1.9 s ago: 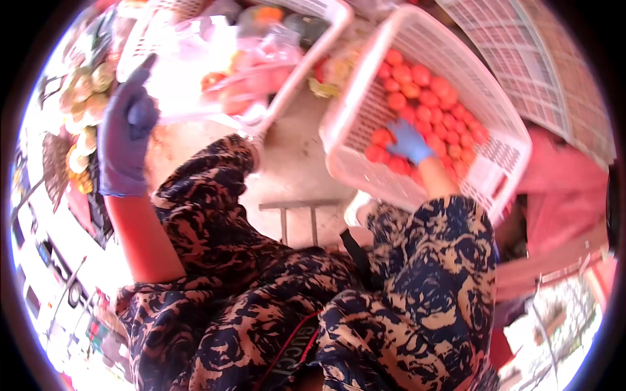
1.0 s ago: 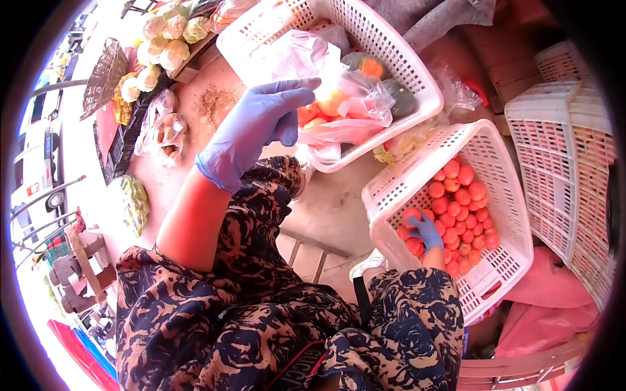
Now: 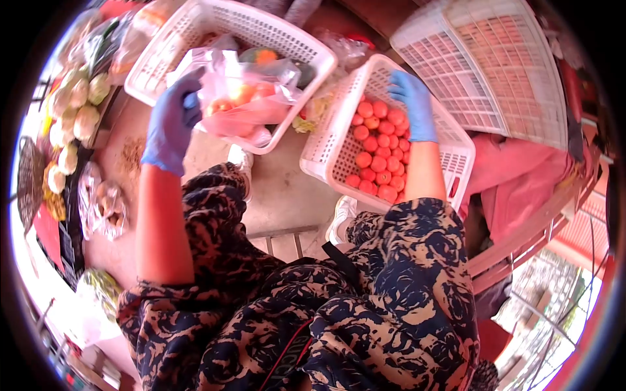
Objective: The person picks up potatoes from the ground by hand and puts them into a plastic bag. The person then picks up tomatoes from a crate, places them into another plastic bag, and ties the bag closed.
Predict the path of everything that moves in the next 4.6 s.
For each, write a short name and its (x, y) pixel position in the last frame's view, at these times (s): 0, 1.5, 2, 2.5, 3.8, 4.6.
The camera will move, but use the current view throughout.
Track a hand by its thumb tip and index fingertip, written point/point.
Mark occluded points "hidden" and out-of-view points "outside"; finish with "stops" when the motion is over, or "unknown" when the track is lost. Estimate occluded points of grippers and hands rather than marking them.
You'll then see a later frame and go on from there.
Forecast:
clear plastic bag of tomatoes: (245, 101) (230, 121) (246, 101) (250, 108) (172, 333) (183, 321)
left hand: (196, 81)/(204, 71) (190, 83)/(201, 72) (177, 70)/(188, 66) (197, 72)/(205, 71) (162, 361)/(163, 361) (182, 345)/(183, 344)
right hand: (402, 74)/(394, 73) (238, 126)/(234, 87) (304, 100)/(312, 98) (156, 84)/(179, 76) (346, 242)/(344, 238) (331, 242)/(331, 238)

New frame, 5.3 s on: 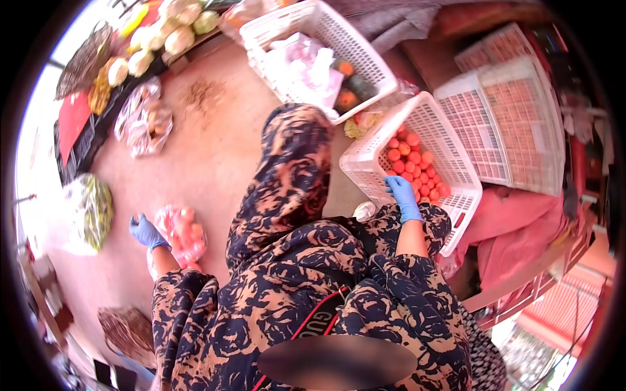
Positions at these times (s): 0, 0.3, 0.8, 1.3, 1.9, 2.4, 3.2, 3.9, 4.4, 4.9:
bundle of empty plastic bags: (305, 68) (305, 68) (305, 68) (305, 68) (305, 68) (364, 84) (313, 39) (354, 68) (338, 62) (314, 71)
left hand: (140, 213)/(135, 214) (199, 85)/(193, 75) (305, 61)/(301, 61) (427, 128)/(424, 126) (439, 124)/(436, 122) (453, 110)/(445, 115) (376, 26)/(377, 26) (409, 47)/(410, 48) (395, 33)/(401, 41) (393, 90)/(395, 75)
right hand: (388, 178)/(385, 181) (407, 181)/(402, 181) (448, 147)/(444, 150) (433, 145)/(429, 143) (422, 140)/(421, 137) (426, 115)/(422, 112) (412, 121)/(411, 120) (424, 109)/(414, 116) (415, 143)/(408, 145) (408, 133)/(415, 134)

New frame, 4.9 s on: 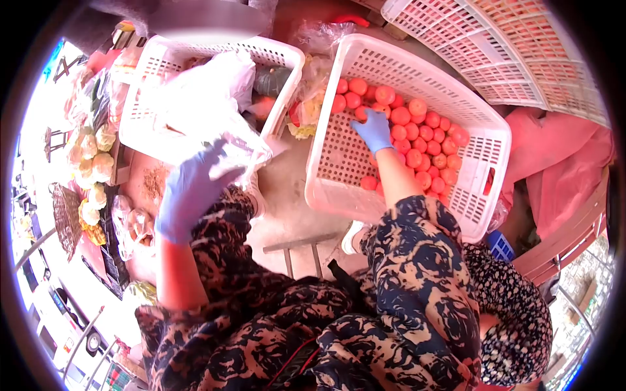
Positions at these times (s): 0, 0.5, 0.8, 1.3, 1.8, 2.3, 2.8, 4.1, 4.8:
clear plastic bag of tomatoes: hidden hidden hidden hidden (211, 311) (211, 311) (211, 322) (200, 344) (200, 344)
pair of red tomatoes: (350, 103) (348, 107) (347, 110) (346, 114) (340, 222) (185, 338) (172, 345) (205, 366) (217, 324)
left hand: (233, 170)/(221, 139) (247, 181)/(237, 136) (239, 190)/(230, 145) (245, 218)/(222, 187) (176, 324)/(160, 319) (221, 337)/(221, 341) (209, 327)/(212, 327) (195, 360)/(200, 346) (213, 327)/(224, 323)
right hand: (352, 123)/(366, 113) (337, 102)/(345, 97) (329, 107)/(338, 100) (338, 124)/(344, 120) (367, 232)/(338, 199) (206, 378)/(170, 319) (177, 367)/(163, 329) (210, 373)/(192, 361) (188, 346)/(184, 329)

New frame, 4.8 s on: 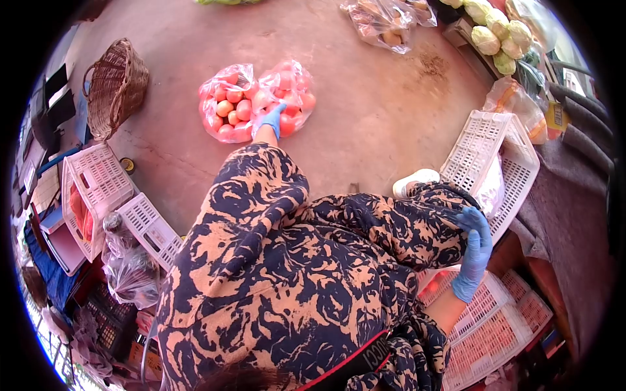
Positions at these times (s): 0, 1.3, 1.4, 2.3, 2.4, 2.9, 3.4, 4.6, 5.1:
clear plastic bag of tomatoes: (288, 96) (299, 99) (299, 98) (297, 99) (303, 98) (315, 90) (326, 73) (372, 90) (326, 68)
left hand: (280, 105)/(276, 116) (298, 117)/(299, 113) (280, 98)/(279, 95) (279, 106)/(280, 110) (281, 97)/(282, 103) (300, 37)/(306, 46) (320, 81)/(313, 82) (358, 43)/(354, 51) (317, 32)/(315, 39)
right hand: (473, 230)/(472, 210) (480, 227)/(478, 215) (480, 227)/(479, 214) (484, 232)/(482, 218) (483, 231)/(481, 217) (484, 249)/(485, 236) (497, 262)/(498, 247) (499, 265)/(497, 255) (487, 249)/(485, 240)

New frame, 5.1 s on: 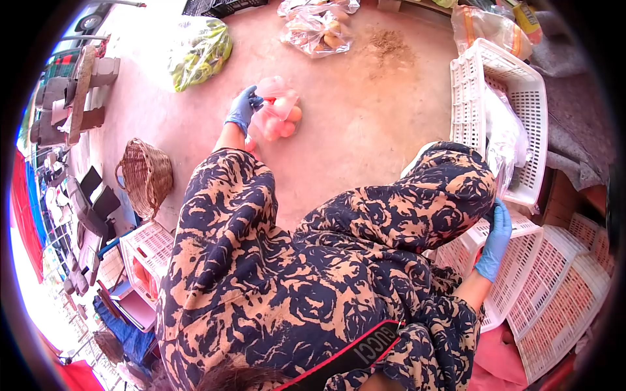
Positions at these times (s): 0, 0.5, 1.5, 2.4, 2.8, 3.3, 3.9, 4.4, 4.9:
clear plastic bag of tomatoes: (277, 110) (281, 112) (454, 97) (456, 102) (449, 104) (445, 106) (443, 108) (441, 107) (441, 98)
left hand: (253, 86)/(255, 93) (268, 91)/(268, 100) (459, 107)/(451, 107) (452, 82)/(459, 72) (448, 95)/(440, 106) (442, 101)/(445, 104) (431, 96)/(432, 94) (445, 112)/(440, 113) (449, 94)/(447, 101)
right hand: (500, 208)/(496, 198) (505, 208)/(501, 200) (448, 105)/(449, 100) (477, 110)/(468, 111) (471, 111)/(458, 105) (458, 116)/(453, 119) (465, 122)/(462, 116) (459, 121)/(451, 122) (471, 103)/(472, 96)

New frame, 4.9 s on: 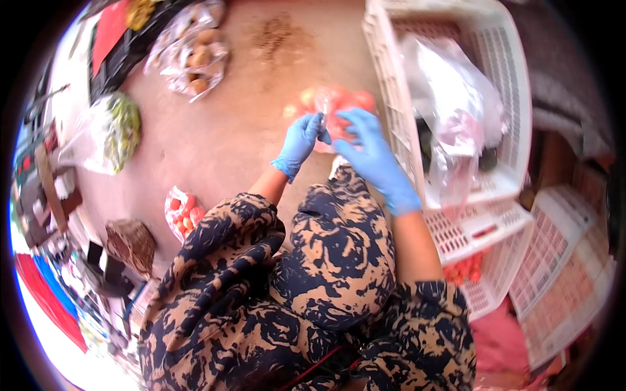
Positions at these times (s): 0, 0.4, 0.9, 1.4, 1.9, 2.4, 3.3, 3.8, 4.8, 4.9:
clear plastic bag of tomatoes: (330, 110) (261, 147) (200, 189) (197, 196) stops
clear plastic bag of tomatoes: (184, 213) (184, 213) (184, 213) (184, 213) (178, 239) (178, 240) (173, 270) (196, 170) (270, 116) (273, 119)
left hand: (322, 118)/(326, 127) (207, 154)/(218, 165) (182, 202)/(190, 202) (202, 255)/(187, 253) (176, 240)/(173, 233) (179, 241)/(179, 240) (135, 286)/(139, 287) (92, 203)/(106, 190) (284, 139)/(291, 152) (287, 144)/(293, 155)
right hand: (344, 137)/(346, 120) (387, 232)/(383, 219) (396, 294)/(396, 277) (388, 304)/(385, 293) (398, 312)/(405, 296) (426, 329)/(431, 317) (433, 316)/(435, 300) (446, 341)/(445, 327) (359, 193)/(352, 182) (350, 175)/(345, 159)

